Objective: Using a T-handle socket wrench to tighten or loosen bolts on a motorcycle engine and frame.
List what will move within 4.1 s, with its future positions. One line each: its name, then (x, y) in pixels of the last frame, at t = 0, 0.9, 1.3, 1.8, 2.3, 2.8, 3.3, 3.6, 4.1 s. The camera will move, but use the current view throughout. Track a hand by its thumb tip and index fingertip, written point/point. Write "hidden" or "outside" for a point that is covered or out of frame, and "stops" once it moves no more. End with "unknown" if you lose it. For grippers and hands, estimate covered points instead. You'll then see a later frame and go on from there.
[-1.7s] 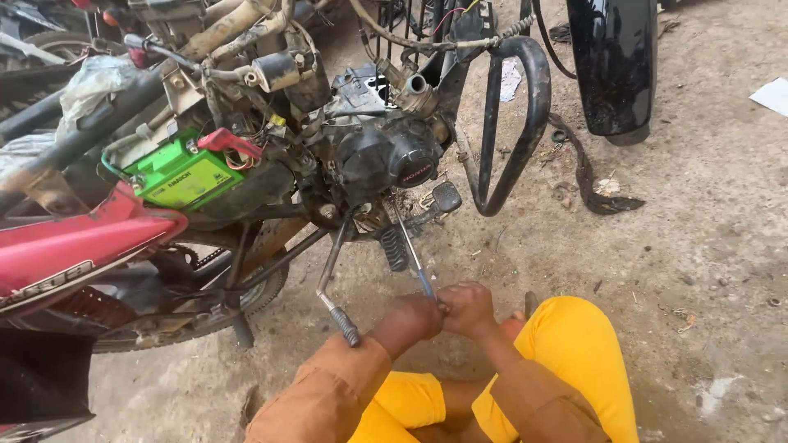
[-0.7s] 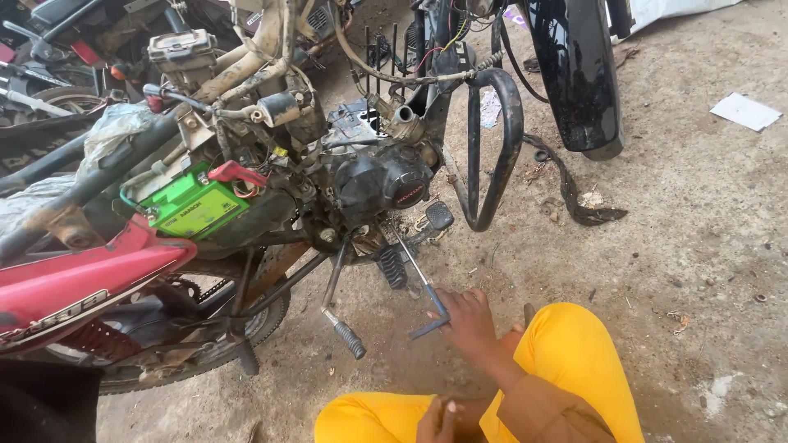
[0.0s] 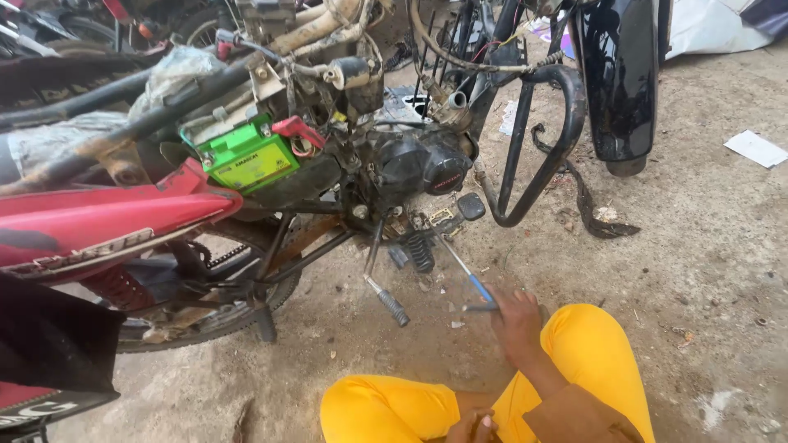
blue T-handle socket wrench: (473, 278) (484, 266) (485, 262) (479, 268) (473, 266) (470, 267) (465, 261) (475, 266) (470, 284)
left hand: (488, 415)/(489, 415) (502, 431)/(502, 426) (504, 360)/(494, 339) (526, 274)/(516, 293) (516, 274)/(510, 286) (500, 273)/(501, 284) (433, 307)/(451, 318) (452, 299)/(464, 307) (469, 290)/(478, 277)
right hand: (491, 305)/(486, 282) (488, 285)/(490, 276) (479, 280)/(470, 277) (479, 287)/(472, 280) (474, 298)/(468, 292) (482, 304)/(474, 299) (489, 288)/(486, 270) (497, 292)/(488, 272) (518, 296)/(529, 278)

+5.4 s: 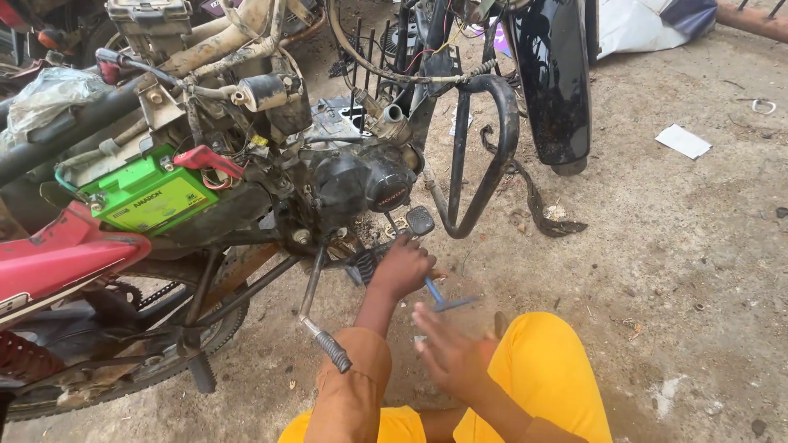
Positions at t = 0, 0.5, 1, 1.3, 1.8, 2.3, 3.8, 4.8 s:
left hand: (443, 278)/(423, 273) (441, 276)/(422, 269) (431, 270)/(413, 261) (430, 269)/(414, 257) (432, 267)/(413, 256) (434, 268)/(415, 257) (423, 260)/(411, 256) (420, 259)/(419, 258)
right hand: (434, 338)/(440, 304) (436, 340)/(438, 319) (449, 320)/(460, 290) (445, 323)/(446, 300) (451, 320)/(470, 285) (461, 316)/(450, 323) (475, 307)/(471, 315) (421, 315)/(443, 280)

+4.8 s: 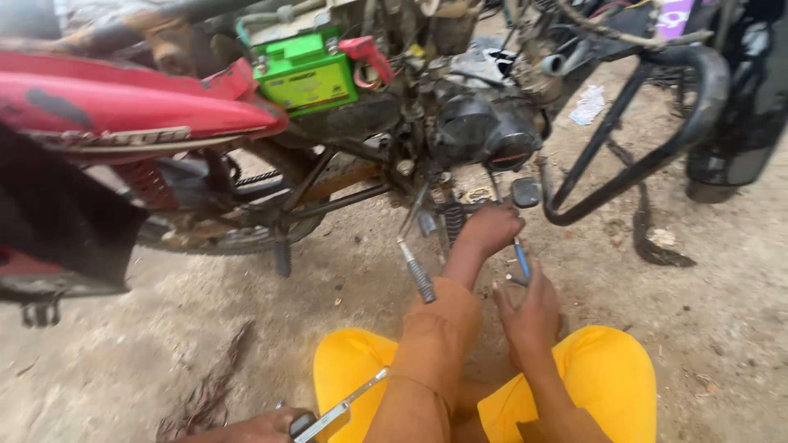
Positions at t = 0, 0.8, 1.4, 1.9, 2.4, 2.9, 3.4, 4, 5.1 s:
blue T-handle socket wrench: (518, 249) (563, 239) (591, 255) (545, 261) (541, 266) (528, 269) (498, 271) (454, 289) (491, 312)
silver ring spanner: (343, 405) (391, 351) (424, 314) (424, 314) (424, 314) (424, 314) (424, 314) (424, 314) (452, 319)
left hand: (512, 233)/(512, 232) (507, 238)/(508, 231) (559, 268)/(555, 255) (563, 251)/(551, 269) (569, 250)/(555, 264) (572, 249)/(556, 261) (571, 256)/(558, 258) (438, 312)/(427, 320) (405, 277)/(376, 225)
right hand: (501, 287)/(538, 261) (504, 264)/(517, 262) (512, 265)/(510, 263) (528, 261)/(520, 253) (557, 262)/(545, 253) (565, 262)/(550, 249) (531, 271)/(515, 260) (465, 341)/(483, 325) (448, 316)/(435, 321)

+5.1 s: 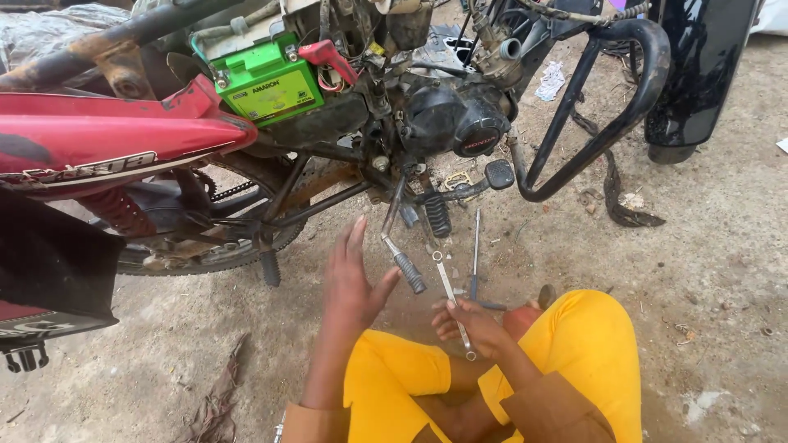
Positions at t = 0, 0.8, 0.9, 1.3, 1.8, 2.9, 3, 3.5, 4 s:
silver ring spanner: (453, 305) (448, 308) (443, 326) (400, 253) hidden hidden (396, 252) (447, 237) (403, 251)
kick-start lever: (384, 235) (535, 145) (547, 162) stops
left hand: (402, 270)/(366, 223) (474, 170)/(462, 123) (439, 181)/(435, 141) (398, 190)/(407, 177) (407, 203)/(414, 193) (416, 207)/(419, 196) (418, 206)/(419, 197) (410, 209)/(416, 197) (397, 214)/(414, 195)
right hand: (450, 303)/(437, 309) (462, 296)/(433, 305) (445, 306)/(428, 320) (404, 231)/(399, 250) (392, 220)/(384, 228) (390, 228)/(370, 241) (400, 231)/(380, 245) (439, 242)/(432, 250) (392, 268)/(392, 250)

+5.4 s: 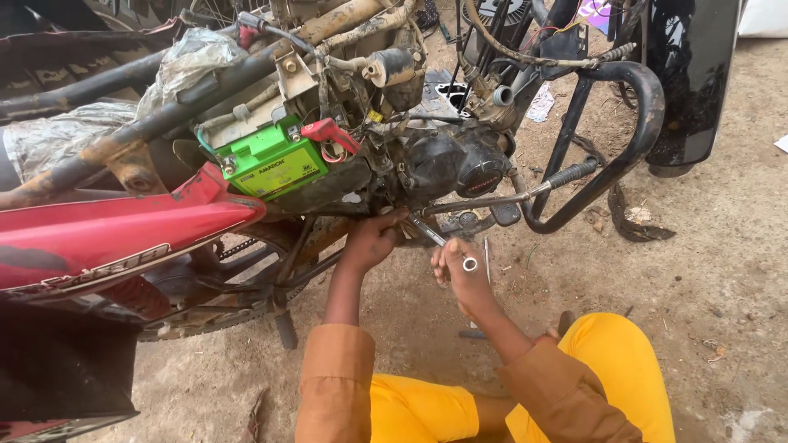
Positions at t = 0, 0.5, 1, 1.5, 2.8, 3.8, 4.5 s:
silver ring spanner: (438, 240) (392, 265) (363, 280) (336, 293) (433, 254) (474, 219) (439, 252)
left hand: (391, 231)/(405, 212) (390, 229)/(406, 213) (400, 227)/(405, 213) (405, 231)/(411, 215) (414, 228)/(421, 207) (422, 221)/(420, 207) (414, 221)/(412, 209)
right hand: (450, 245)/(443, 265) (373, 311)/(378, 287) (351, 309)/(353, 293) (346, 307)/(355, 299) (430, 292)/(423, 281) (497, 217)/(484, 230) (438, 268)/(434, 269)

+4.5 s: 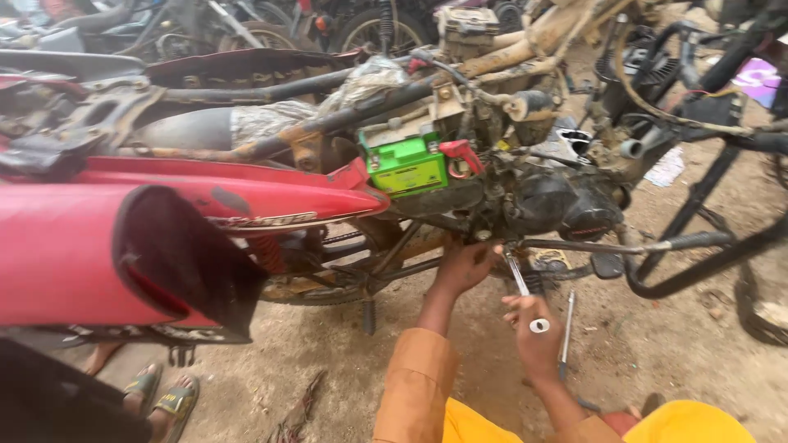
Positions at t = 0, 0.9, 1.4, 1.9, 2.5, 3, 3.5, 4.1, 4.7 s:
silver ring spanner: (522, 287) (506, 291) (493, 302) (545, 279) (530, 390) (537, 392) (529, 385) (536, 386) (535, 393)
right hand: (518, 302)/(513, 302) (482, 326)/(485, 318) (467, 329)/(476, 319) (578, 301)/(561, 317) (524, 388)/(524, 386) (528, 385)/(533, 387) (526, 383)/(523, 378) (527, 387)/(528, 383) (528, 393)/(528, 390)

